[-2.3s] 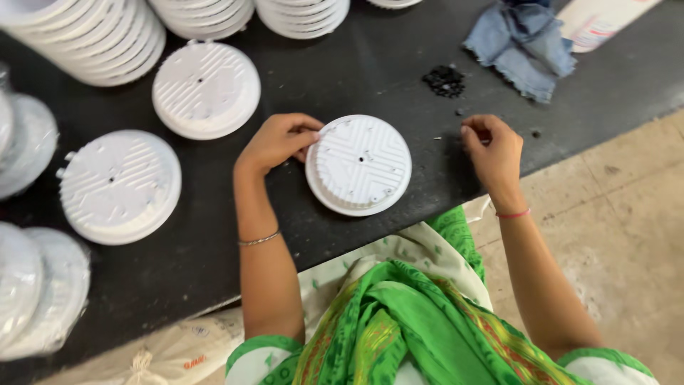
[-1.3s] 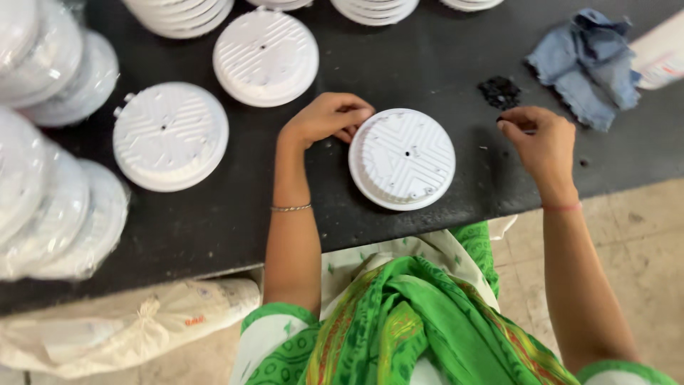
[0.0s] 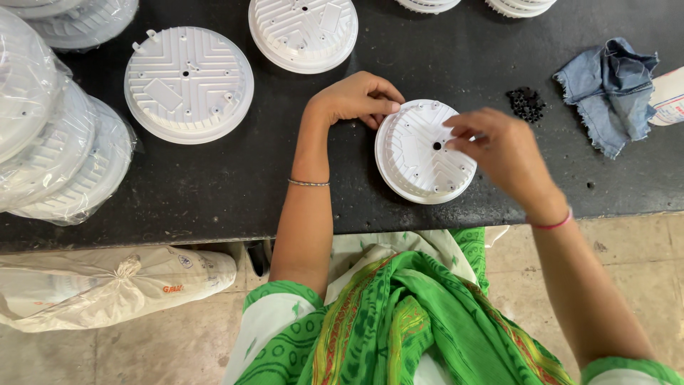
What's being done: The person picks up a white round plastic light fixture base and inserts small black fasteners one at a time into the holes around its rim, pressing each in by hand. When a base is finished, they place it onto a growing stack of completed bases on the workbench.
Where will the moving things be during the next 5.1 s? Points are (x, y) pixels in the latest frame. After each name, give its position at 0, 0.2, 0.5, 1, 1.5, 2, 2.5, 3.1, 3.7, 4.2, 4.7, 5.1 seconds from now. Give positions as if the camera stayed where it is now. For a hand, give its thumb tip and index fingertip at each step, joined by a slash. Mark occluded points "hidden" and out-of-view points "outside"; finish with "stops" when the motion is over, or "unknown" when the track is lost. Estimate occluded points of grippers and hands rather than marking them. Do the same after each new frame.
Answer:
white round plastic fixture base: (427, 151) (435, 151) (473, 135) (462, 117) (468, 128) (469, 147) (493, 138) (446, 72) outside outside hidden hidden
small black fastener: (437, 145) (444, 146) (481, 130) (471, 133) (464, 135) (458, 137) (458, 137) (418, 78) hidden hidden hidden hidden
left hand: (402, 107)/(405, 104) (407, 112)/(410, 107) (444, 95)/(446, 91) (436, 78)/(441, 76) (440, 89)/(445, 85) (440, 100)/(442, 90) (432, 123)/(424, 112) (374, 63)/(373, 53) outside outside outside (410, 126)/(403, 108)
right hand: (449, 144)/(448, 123) (454, 147)/(457, 94) (486, 134)/(480, 70) (471, 113)/(463, 61) (477, 124)/(464, 68) (505, 131)/(537, 70) (546, 179)/(546, 150) (556, 156)/(548, 149) (518, 161)/(513, 156) (515, 164)/(510, 160) (525, 168)/(520, 166) (512, 191)/(513, 175)

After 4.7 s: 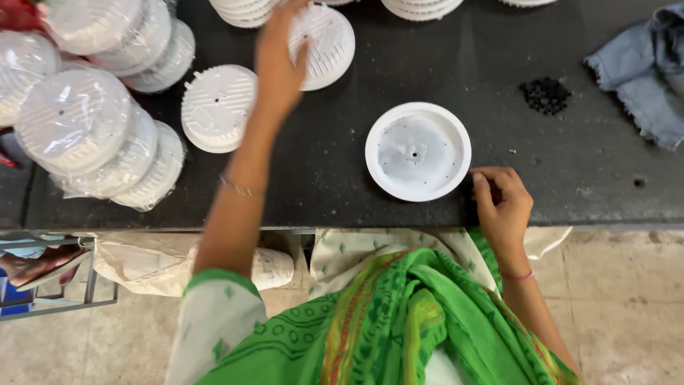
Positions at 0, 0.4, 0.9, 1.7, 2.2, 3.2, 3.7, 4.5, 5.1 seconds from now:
white round plastic fixture base: (417, 152) (417, 152) (422, 126) (445, 148) (443, 157) (451, 162) (442, 156) (440, 159) (432, 165)
small silver screw: (512, 151) (512, 151) (512, 151) (512, 151) (512, 151) (512, 151) (512, 151) (523, 148) (540, 149)
left hand: (310, 36)/outside (359, 140)/(353, 125) (361, 147)/(357, 132) (399, 152)/(396, 133) (403, 153)/(390, 135) (411, 144)/(399, 134) (406, 142)/(398, 134) stops
right hand: (478, 174)/(476, 172) (455, 197)/(451, 182) (467, 164)/(463, 147) (499, 173)/(485, 167) (536, 164)/(539, 156) (532, 99)/(546, 69) (568, 124)/(563, 112) (531, 151)/(533, 146) (563, 153)/(563, 142)

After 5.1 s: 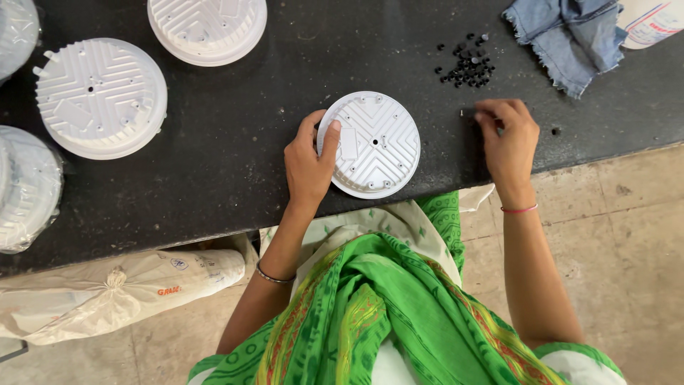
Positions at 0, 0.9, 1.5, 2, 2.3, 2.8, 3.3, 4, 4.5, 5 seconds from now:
small silver screw: (462, 112) (455, 119) (388, 182) (389, 182) (389, 182) (389, 182) (389, 182) (386, 182) (375, 184) (374, 184)
left hand: (335, 123)/(327, 114) (347, 133)/(327, 111) stops
right hand: (481, 114)/(480, 104) (459, 118)/(461, 112) (396, 185)/(396, 177) (396, 187)/(395, 179) (396, 188)/(395, 180) (398, 188)/(395, 178) (398, 189)/(397, 178) (392, 188)/(392, 179) (383, 188)/(382, 180) (381, 187)/(379, 180)

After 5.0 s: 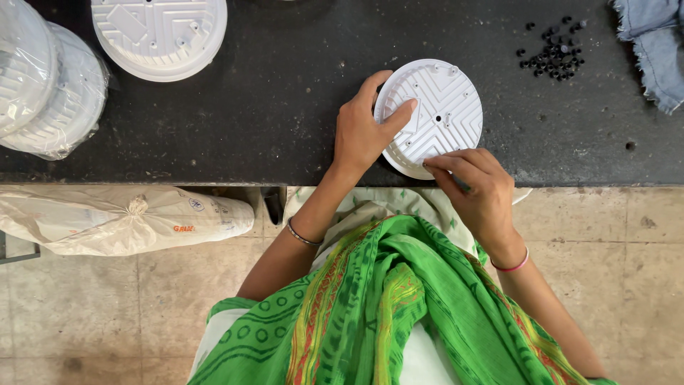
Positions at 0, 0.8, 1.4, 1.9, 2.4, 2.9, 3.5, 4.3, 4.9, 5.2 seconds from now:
small silver screw: (424, 164) (425, 163) (459, 137) (473, 90) (473, 78) (460, 66) stops
right hand: (431, 168)/(431, 161) (431, 170)/(433, 161) (464, 140)/(468, 132) (477, 93)/(481, 85) (479, 81)/(482, 73) (466, 69)/(466, 58) (468, 70)/(468, 59) (468, 70)/(468, 56) (464, 65)/(467, 58) (462, 67)/(465, 62)

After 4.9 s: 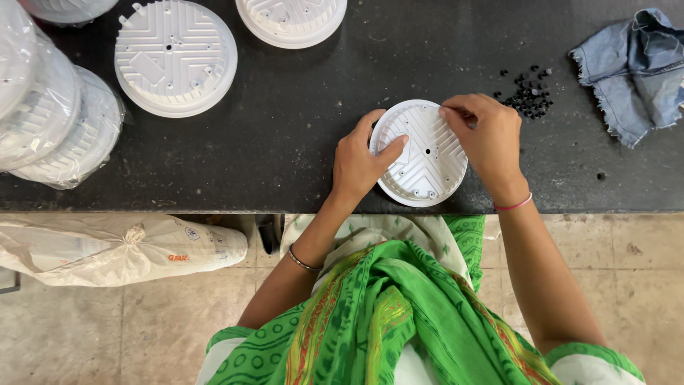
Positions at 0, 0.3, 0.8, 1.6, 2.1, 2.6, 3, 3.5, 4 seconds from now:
small silver screw: (441, 109) (440, 109) (440, 108) (437, 110) (436, 110) (435, 110) (437, 112) (432, 109) (421, 109)
right hand: (446, 109)/(448, 103) (444, 111)/(447, 107) (445, 111)/(446, 102) (445, 116)/(441, 105) (444, 119)/(441, 105) (442, 123)/(438, 105) (443, 118)/(442, 107) (440, 117)/(437, 105) (429, 111)/(427, 104)

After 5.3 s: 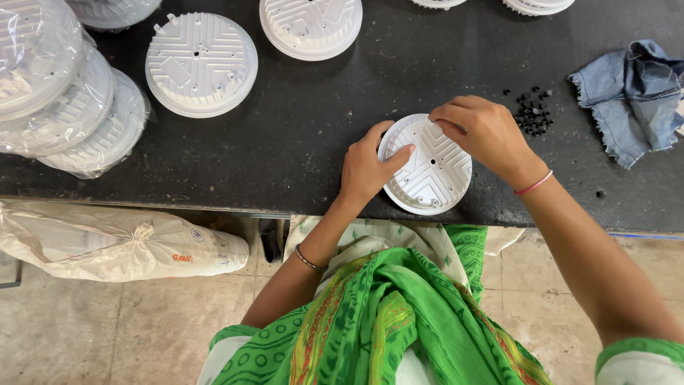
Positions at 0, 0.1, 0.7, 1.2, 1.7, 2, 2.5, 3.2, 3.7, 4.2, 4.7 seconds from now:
small black fastener: hidden hidden hidden hidden (517, 137) (517, 137) (517, 137) (511, 139) (439, 160) stops
small silver screw: (432, 120) (432, 120) (508, 135) (537, 156) hidden hidden hidden hidden (527, 151) stops
left hand: (411, 149)/(393, 125) (411, 149)/(392, 124) (397, 132)/(392, 124) stops
right hand: (439, 124)/(435, 116) (438, 124)/(435, 115) (514, 137)/(517, 131) (546, 156)/(551, 147) (526, 140)/(524, 130) (523, 137)/(527, 127) (523, 148)/(528, 140) (512, 141)/(517, 135) (445, 168)/(441, 154) (443, 168)/(437, 153) (459, 155)/(457, 138)

